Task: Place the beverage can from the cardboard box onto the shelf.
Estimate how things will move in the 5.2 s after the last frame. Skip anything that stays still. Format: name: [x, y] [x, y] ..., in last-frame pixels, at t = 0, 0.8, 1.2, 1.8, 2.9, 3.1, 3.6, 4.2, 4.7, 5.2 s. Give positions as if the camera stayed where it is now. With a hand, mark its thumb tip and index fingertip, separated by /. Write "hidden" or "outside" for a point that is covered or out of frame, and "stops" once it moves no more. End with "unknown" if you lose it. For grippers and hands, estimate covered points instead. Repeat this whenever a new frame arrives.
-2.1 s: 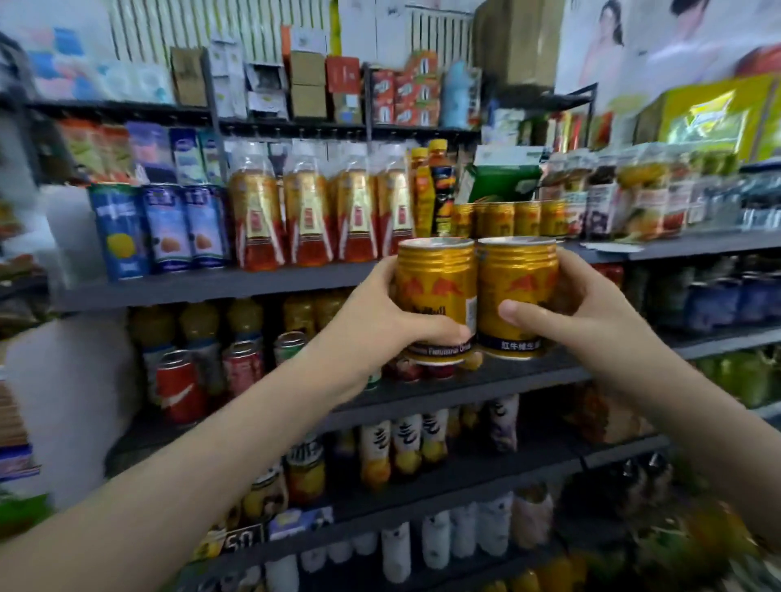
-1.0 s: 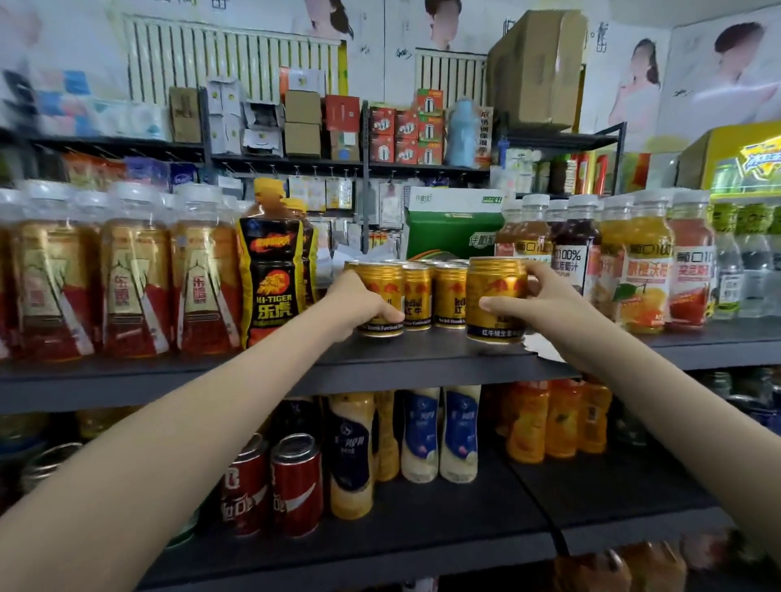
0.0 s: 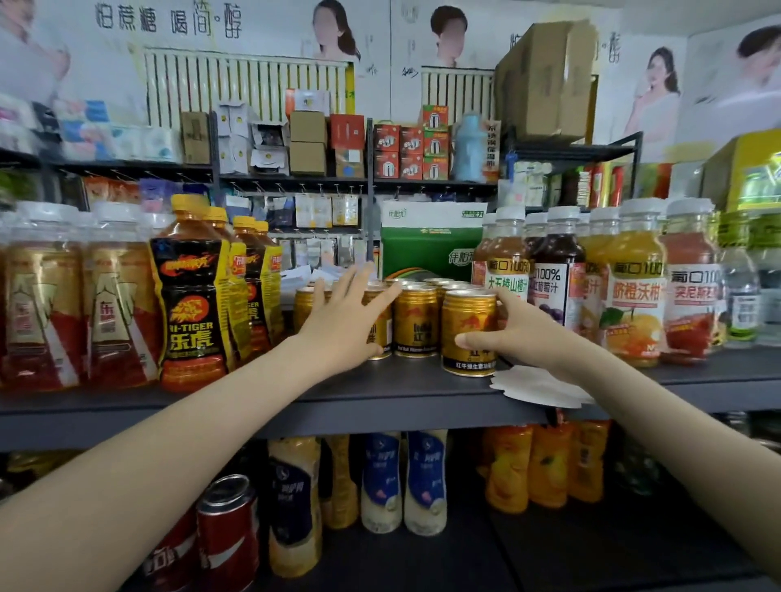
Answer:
gold Red Bull can: [469, 332] [483, 331] [486, 330] hidden hidden hidden hidden hidden hidden hidden
left hand: [384, 342]/[398, 275] [396, 341]/[400, 272] [405, 331]/[399, 270] outside unknown
right hand: [453, 340]/[466, 294] [467, 337]/[486, 302] [463, 338]/[494, 262] outside unknown

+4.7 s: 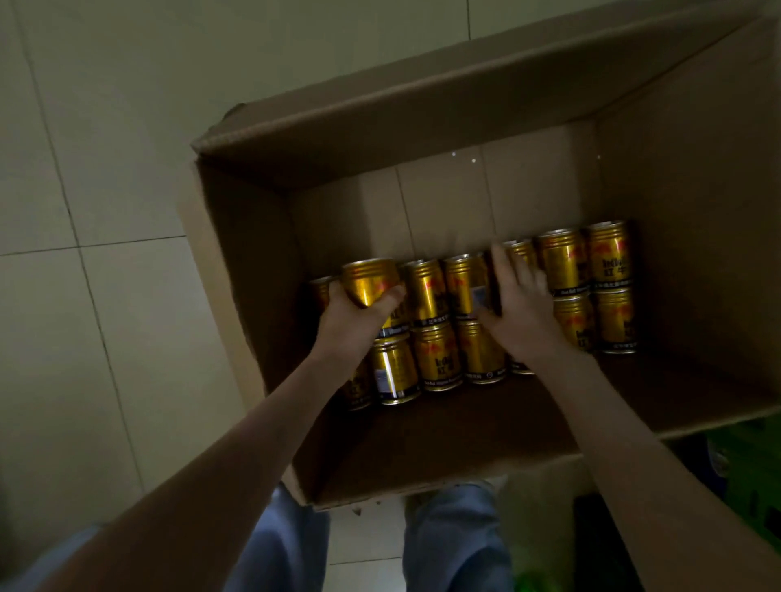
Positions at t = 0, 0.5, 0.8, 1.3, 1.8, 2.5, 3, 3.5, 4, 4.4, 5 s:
gold Red Bull can: [373, 297] [373, 309] [381, 310] hidden hidden hidden hidden hidden hidden hidden hidden
left hand: [401, 286]/[367, 278] [398, 301]/[362, 290] [408, 303]/[373, 293] unknown
right hand: [471, 301]/[498, 231] [443, 302]/[471, 254] [455, 294]/[478, 266] unknown

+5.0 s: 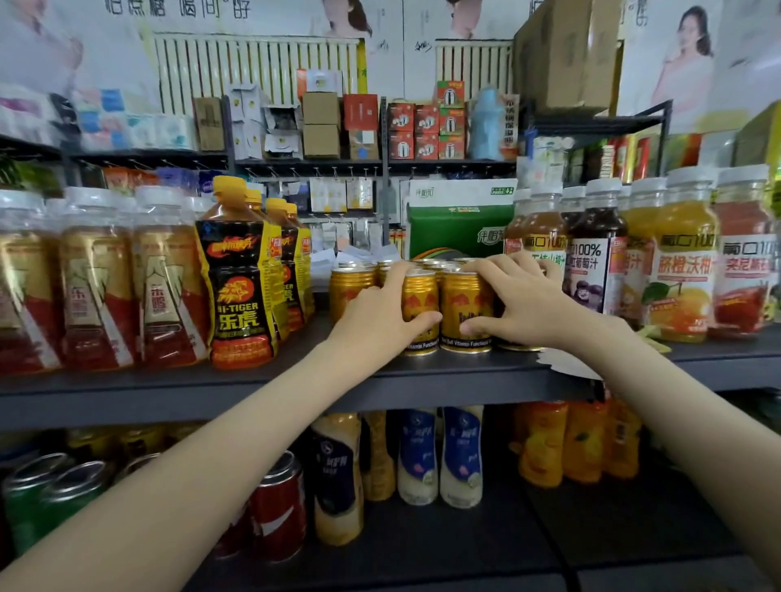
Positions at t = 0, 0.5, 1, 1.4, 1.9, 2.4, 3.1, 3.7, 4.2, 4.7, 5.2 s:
left hand: [441, 307]/[412, 261] [435, 312]/[396, 256] outside unknown
right hand: [455, 322]/[460, 261] [456, 323]/[465, 256] outside/[104, 591] unknown

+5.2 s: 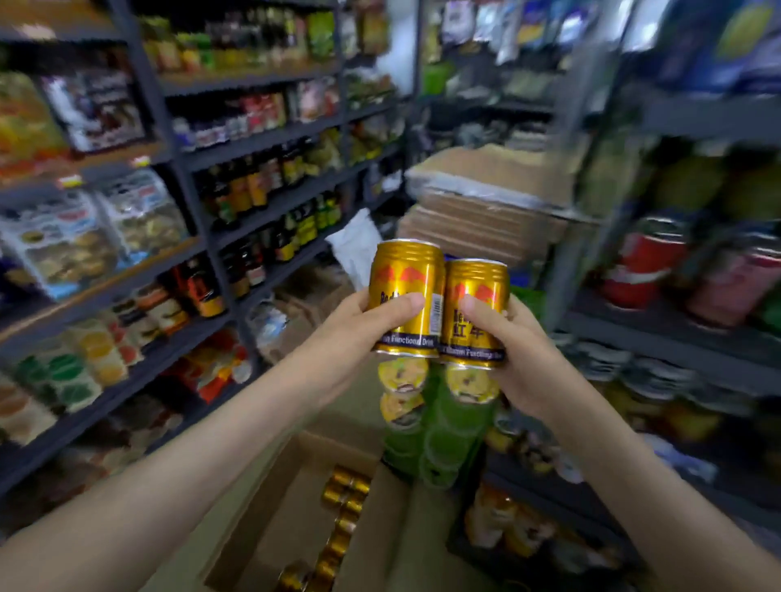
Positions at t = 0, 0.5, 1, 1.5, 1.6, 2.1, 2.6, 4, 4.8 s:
gold Red Bull can: [406, 298] outside hidden hidden hidden hidden hidden outside outside
gold Red Bull can: [475, 312] hidden hidden hidden hidden outside hidden hidden hidden

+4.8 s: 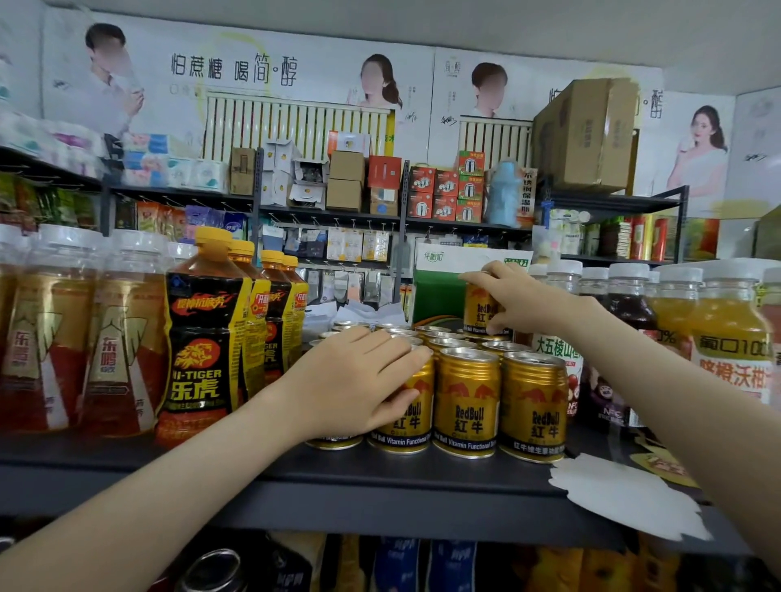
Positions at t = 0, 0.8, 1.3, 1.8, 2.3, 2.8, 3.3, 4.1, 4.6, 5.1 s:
left hand: [418, 388]/[426, 353] [416, 388]/[424, 353] [416, 386]/[424, 353] [416, 385]/[425, 351] [413, 385]/[422, 353] [406, 400]/[399, 354] unknown
right hand: [485, 327]/[459, 270] [491, 326]/[464, 267] [498, 324]/[466, 263] [498, 315]/[469, 263] [495, 311]/[473, 262] [472, 339]/[472, 293] outside unknown

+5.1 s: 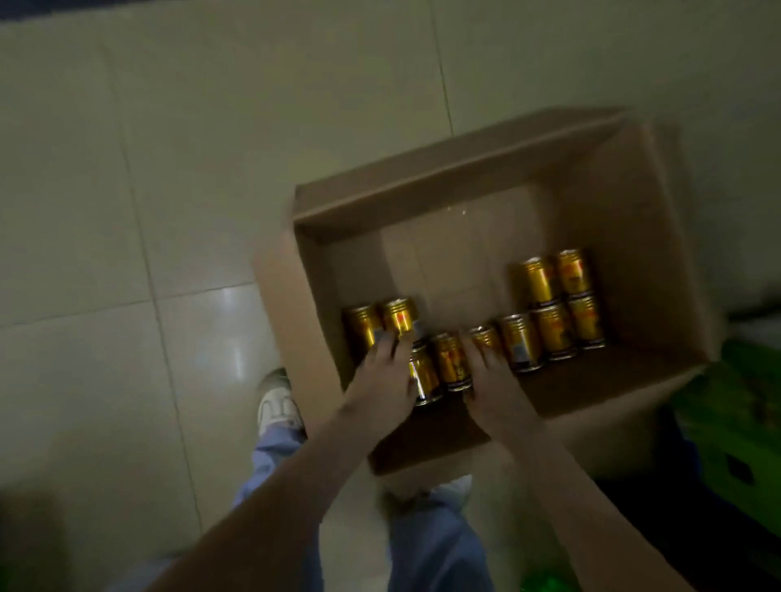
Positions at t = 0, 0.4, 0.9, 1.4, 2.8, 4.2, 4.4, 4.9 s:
gold Red Bull can: [402, 320] [419, 309] [420, 289] [418, 286] hidden hidden hidden hidden
gold Red Bull can: [486, 342] [486, 342] [482, 343] [457, 341] hidden hidden hidden hidden
left hand: [414, 376]/[406, 322] [434, 337]/[432, 296] [438, 316]/[424, 268] [444, 310]/[387, 263] unknown
right hand: [466, 389]/[463, 325] [446, 384]/[441, 323] [433, 344]/[455, 321] [444, 337]/[459, 311] unknown

